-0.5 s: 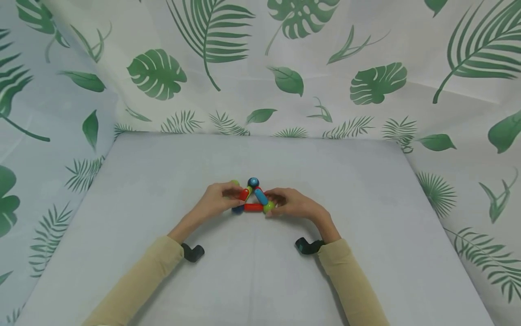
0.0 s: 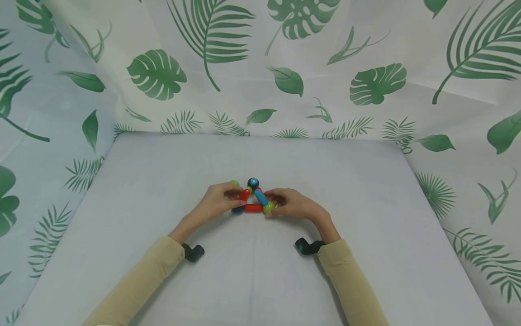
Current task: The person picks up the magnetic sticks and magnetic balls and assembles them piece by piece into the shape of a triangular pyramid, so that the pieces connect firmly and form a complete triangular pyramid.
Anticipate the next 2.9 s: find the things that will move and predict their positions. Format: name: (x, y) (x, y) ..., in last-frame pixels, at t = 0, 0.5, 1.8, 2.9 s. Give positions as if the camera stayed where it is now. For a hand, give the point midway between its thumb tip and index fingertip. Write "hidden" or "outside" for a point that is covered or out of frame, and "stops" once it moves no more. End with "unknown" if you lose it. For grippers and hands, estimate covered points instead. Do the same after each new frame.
light green magnetic ball: (235, 185) (234, 186) (245, 176) (254, 187)
left hand: (254, 197) (245, 183) (258, 177) (264, 190)

